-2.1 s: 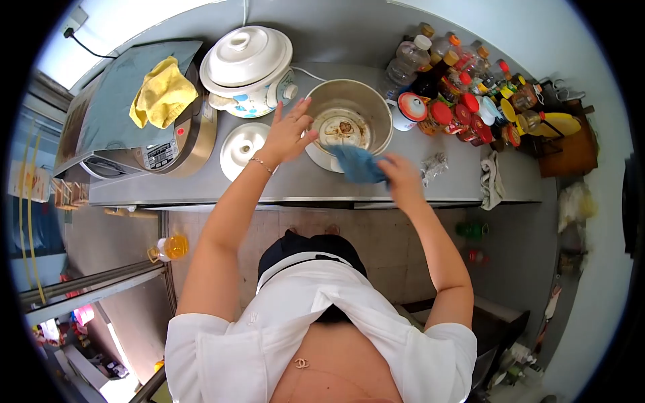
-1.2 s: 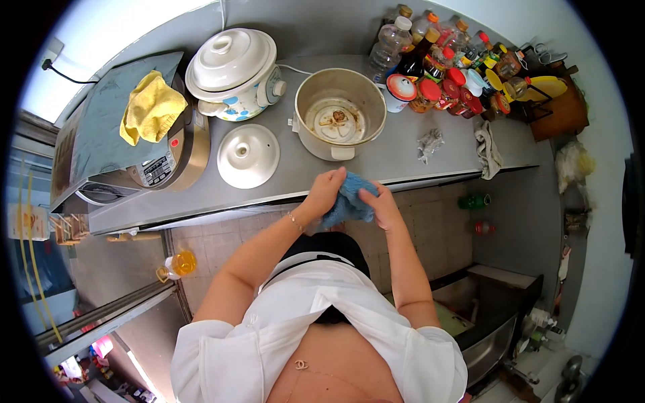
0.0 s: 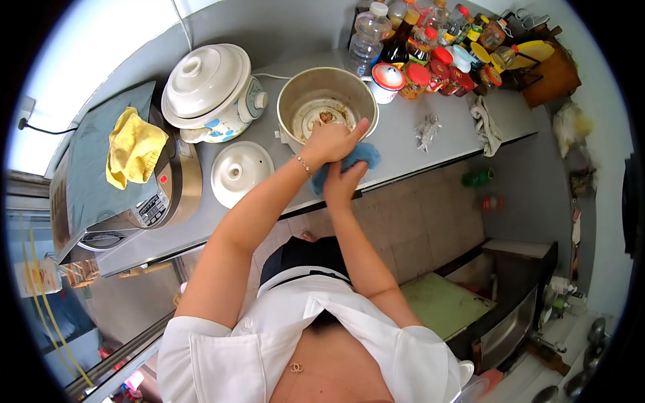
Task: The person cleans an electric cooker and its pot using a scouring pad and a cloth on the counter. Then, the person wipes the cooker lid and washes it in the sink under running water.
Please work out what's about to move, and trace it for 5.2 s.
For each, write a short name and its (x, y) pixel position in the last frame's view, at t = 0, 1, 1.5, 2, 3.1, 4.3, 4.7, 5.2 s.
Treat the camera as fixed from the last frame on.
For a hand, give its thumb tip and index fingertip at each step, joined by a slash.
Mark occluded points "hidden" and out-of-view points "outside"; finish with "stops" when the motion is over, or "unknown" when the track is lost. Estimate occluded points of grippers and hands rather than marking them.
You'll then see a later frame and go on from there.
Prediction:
white electric cooker base: (326, 111) (335, 112) (315, 111) (311, 113) (297, 119) (300, 137) (304, 131) (315, 129)
blue cloth: (353, 161) (395, 117) (374, 122) (357, 95) (342, 86) (343, 109) (341, 93) (373, 99)
left hand: (363, 126)/(342, 149) (388, 119)/(371, 132) (348, 104)/(336, 117) (329, 129)/(320, 140) (331, 157)/(335, 140) (283, 92)/(314, 96) (337, 119)/(339, 116) (338, 141)/(335, 113)
right hand: (343, 153)/(354, 154) (379, 117)/(383, 113) (336, 147)/(345, 129) (369, 87)/(361, 86) (336, 103)/(339, 86) (337, 107)/(339, 97) (330, 104)/(335, 92) (381, 90)/(371, 80)

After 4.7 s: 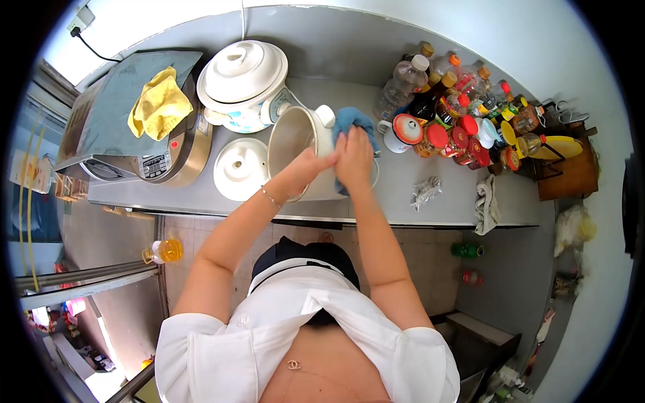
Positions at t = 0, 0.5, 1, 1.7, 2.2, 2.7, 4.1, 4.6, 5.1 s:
white electric cooker base: (306, 153) (315, 155) (316, 165) (301, 161) (293, 170) (297, 168) (328, 166) (317, 158) (319, 157)
blue cloth: (353, 131) (378, 146) (357, 150) (354, 146) (347, 170) (345, 170) (375, 160) (320, 153) (325, 157)
left hand: (336, 154)/(342, 151) (329, 173)/(337, 148) (333, 202)/(343, 177) (323, 203)/(337, 181) (324, 178)/(328, 165) (314, 154)/(322, 152) (323, 158)/(329, 157) (326, 175)/(328, 171) (330, 179)/(327, 176)
right hand: (339, 137)/(348, 128) (388, 140)/(385, 128) (351, 127)/(358, 116) (343, 164)/(358, 146) (349, 141)/(343, 135) (328, 188)/(341, 168) (397, 130)/(397, 120) (328, 170)/(321, 152) (330, 166)/(324, 151)

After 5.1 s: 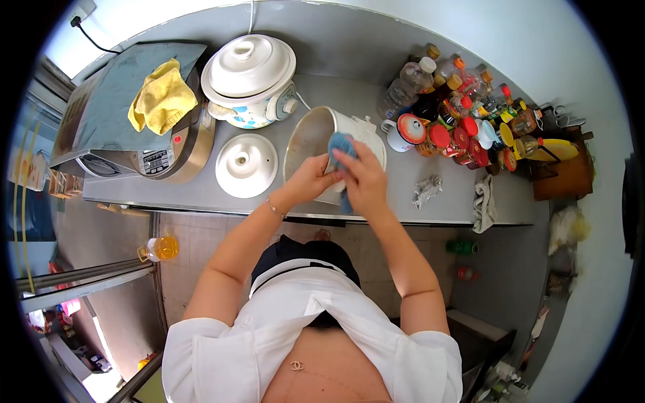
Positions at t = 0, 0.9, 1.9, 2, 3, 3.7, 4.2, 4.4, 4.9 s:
white electric cooker base: (331, 155) (321, 153) (333, 148) (332, 147) (302, 141) (305, 148) (309, 146) stops
blue cloth: (342, 156) (358, 188) (387, 177) stops
silver mesh scouring pad: (426, 189) (426, 189) (425, 174) (410, 167) (357, 145) (392, 167) (358, 179) (353, 162) (367, 162)
left hand: (342, 177)/(338, 174) (339, 199)/(338, 188) (354, 180)/(360, 163) (352, 174)/(356, 161) (332, 168)/(340, 153) (326, 178)/(337, 159) (333, 164)/(338, 147) (339, 163)/(343, 145) (339, 162)/(342, 145)
right hand: (344, 165)/(340, 150) (368, 166)/(367, 157) (416, 173)/(420, 164) (404, 161)/(406, 152) (351, 149)/(356, 140) (393, 152)/(398, 150) (365, 166)/(369, 164) (353, 153)/(357, 149) (361, 152)/(365, 152)

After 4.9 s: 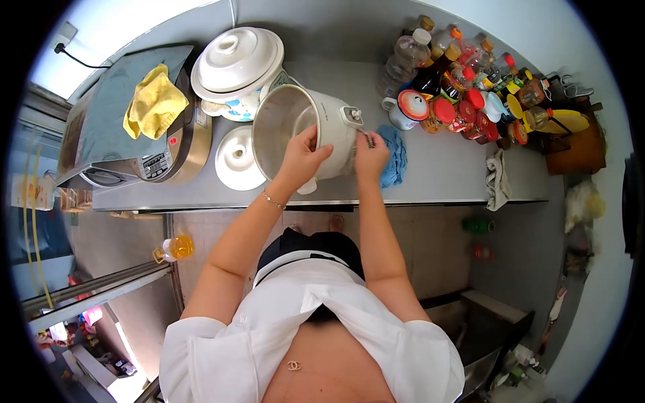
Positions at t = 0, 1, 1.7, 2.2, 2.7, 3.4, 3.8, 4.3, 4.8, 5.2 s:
silver mesh scouring pad: (362, 142) (361, 135) (366, 147) (355, 143) (357, 129) (362, 140) (358, 141) (372, 152) (370, 159) (359, 148)
left hand: (333, 145)/(336, 127) (334, 154)/(334, 134) (316, 157)/(317, 137) (296, 147)/(299, 134) (295, 160)/(299, 148) (328, 158)/(325, 148) (323, 157)/(320, 150) (322, 153)/(321, 148) (317, 145)/(316, 142) (322, 143)/(321, 143)
right hand: (359, 133)/(364, 133) (360, 126)/(362, 124) (376, 135)/(373, 130) (352, 140)/(352, 132) (353, 124)/(351, 117) (364, 144)/(360, 139) (365, 145)/(360, 141) (377, 153)/(372, 148) (381, 137)/(378, 133) (357, 158)/(359, 144)

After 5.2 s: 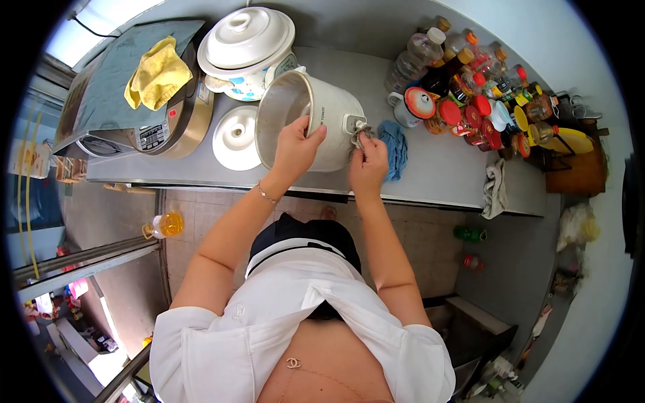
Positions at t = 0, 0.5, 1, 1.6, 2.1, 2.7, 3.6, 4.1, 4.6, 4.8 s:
silver mesh scouring pad: (361, 137) (364, 136) (358, 137) (361, 135) (358, 136) (364, 137) (364, 130) (381, 139) (353, 137) (350, 136)
right hand: (358, 148)/(362, 134) (360, 151)/(363, 135) (368, 121)/(367, 117) (369, 117)/(367, 117) (366, 115)/(366, 114) (373, 122)/(373, 120) (369, 126)/(369, 124) (383, 124)/(382, 121) (356, 143)/(359, 129) (355, 137)/(360, 125)

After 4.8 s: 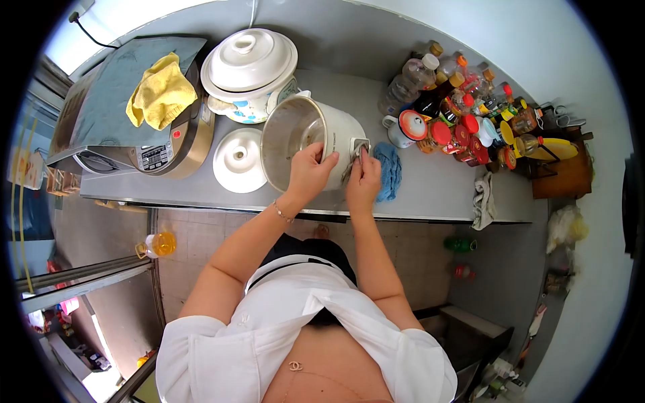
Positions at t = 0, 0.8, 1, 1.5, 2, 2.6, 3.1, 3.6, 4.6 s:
silver mesh scouring pad: (354, 161) (358, 159) (356, 161) (355, 160) (352, 160) (359, 173) (364, 153) (365, 150) (361, 162)
right hand: (358, 162)/(362, 150) (359, 167)/(362, 153) (357, 163)/(362, 147) (354, 169)/(360, 148) (354, 167)/(360, 145) (360, 180)/(364, 161) (371, 157)/(360, 148) (372, 155)/(362, 148) (364, 177)/(366, 155)

